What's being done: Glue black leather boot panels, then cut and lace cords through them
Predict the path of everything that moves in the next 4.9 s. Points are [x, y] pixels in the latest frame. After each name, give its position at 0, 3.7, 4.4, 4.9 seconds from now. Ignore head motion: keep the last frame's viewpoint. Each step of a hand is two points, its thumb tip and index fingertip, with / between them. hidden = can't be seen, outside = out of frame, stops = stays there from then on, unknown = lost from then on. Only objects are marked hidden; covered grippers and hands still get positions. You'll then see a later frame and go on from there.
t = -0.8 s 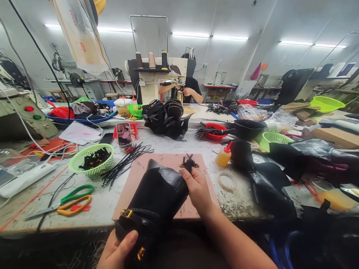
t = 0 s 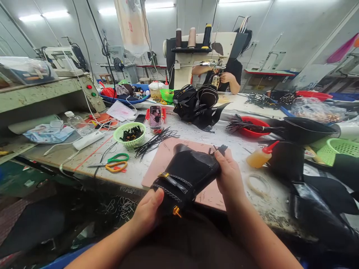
black leather boot upper: [185, 179] [260, 116] stops
black leather boot upper: hidden [180, 107] [174, 119] [160, 147]
right hand: [217, 151]/[212, 146] [177, 102]/[178, 101] unknown

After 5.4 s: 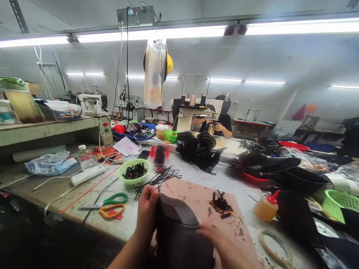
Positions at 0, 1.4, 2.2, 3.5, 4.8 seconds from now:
black leather boot upper: [178, 235] [184, 226] [193, 226] [207, 222] [206, 226]
left hand: [158, 191]/[156, 199] [185, 221]/[178, 220] [202, 218]/[200, 222] [217, 216]/[208, 224] [219, 217]/[213, 225]
right hand: [205, 253]/[196, 229] [192, 216]/[197, 221] [202, 229]/[204, 231] [227, 209]/[221, 203] [226, 206]/[221, 200]

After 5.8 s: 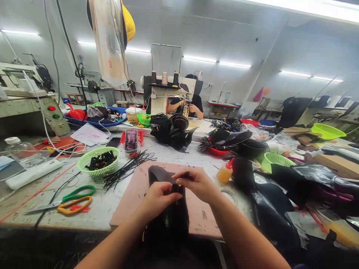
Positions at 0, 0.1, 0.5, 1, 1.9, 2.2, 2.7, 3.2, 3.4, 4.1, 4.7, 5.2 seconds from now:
black leather boot upper: [167, 208] [167, 208] [168, 207] [167, 207] [166, 208] [165, 206] [163, 210] [158, 211] [158, 211] [157, 207] [147, 208] [138, 203]
gold zipper slider with black pull tab: [181, 180] [180, 180] [177, 180] [179, 192] [170, 189] [170, 189] [168, 189] [165, 186] hidden hidden hidden hidden
left hand: [182, 196]/[178, 202] [182, 195]/[178, 202] [182, 194]/[177, 200] [181, 196]/[175, 201] [177, 196]/[172, 205] [176, 193]/[174, 199] [174, 195]/[174, 196] [169, 193]/[171, 193] [170, 194]/[169, 199] [170, 189]/[170, 198] [151, 173]/[150, 180] [140, 162]/[140, 168]
right hand: [177, 181]/[172, 180] [177, 181]/[172, 180] [174, 189]/[174, 185] [176, 187]/[176, 190] [173, 185]/[174, 189] [171, 182]/[173, 187] [169, 183]/[170, 187] [166, 185]/[167, 190] [167, 183]/[168, 188] [175, 205]/[165, 180] [150, 185]/[147, 182] [142, 241]/[140, 239]

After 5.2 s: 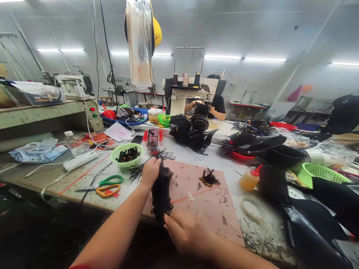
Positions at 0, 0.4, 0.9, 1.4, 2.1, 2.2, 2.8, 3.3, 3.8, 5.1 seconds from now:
black leather boot upper: [162, 193] [171, 190] [187, 181] [185, 179] [175, 181] [172, 181] [182, 193] [186, 198] [187, 208] [196, 206]
gold zipper slider with black pull tab: hidden [189, 207] [217, 164] [216, 156] [220, 164] [200, 167] hidden hidden [191, 196] [203, 214]
left hand: [162, 157]/[162, 162] [161, 153]/[164, 163] [180, 198]/[179, 186] [182, 203]/[181, 183] [179, 181]/[182, 176] [180, 174]/[183, 170] [168, 190]/[166, 171] [183, 197]/[182, 194] [185, 196]/[185, 198] [189, 210]/[183, 215]
right hand: [167, 227]/[164, 225] [196, 209]/[190, 211] [222, 166]/[214, 163] [219, 162]/[214, 162] [220, 166]/[226, 153] [211, 176]/[214, 147] [192, 186]/[192, 187] [185, 213]/[190, 200] [191, 209]/[197, 200] [214, 217]/[211, 214]

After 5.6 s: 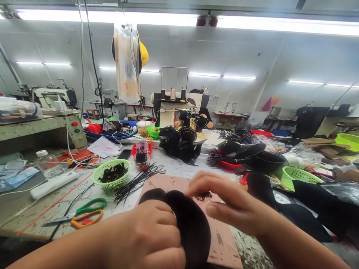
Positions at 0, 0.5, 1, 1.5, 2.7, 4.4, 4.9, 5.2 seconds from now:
black leather boot upper: [185, 228] [185, 231] [173, 238] [177, 231] [176, 228] [228, 127] [190, 158] [182, 187]
gold zipper slider with black pull tab: hidden hidden hidden [186, 219] [178, 198] hidden [192, 166] [189, 182]
left hand: outside [179, 206]/[171, 210] [172, 206]/[168, 212] [178, 211]/[181, 213] [173, 200]/[171, 201] unknown
right hand: [201, 215]/[185, 204] [185, 204]/[186, 213] [192, 241]/[181, 220] [189, 216]/[189, 219] [186, 196]/[186, 202] [239, 125]/[238, 125] [200, 164]/[198, 167] [176, 182]/[188, 189]

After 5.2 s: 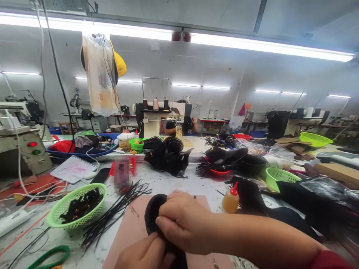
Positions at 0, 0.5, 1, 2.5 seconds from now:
black leather boot upper: [165, 232] outside outside outside
gold zipper slider with black pull tab: [174, 222] outside hidden hidden
right hand: [157, 225]/[173, 234] [161, 218]/[176, 234] outside outside

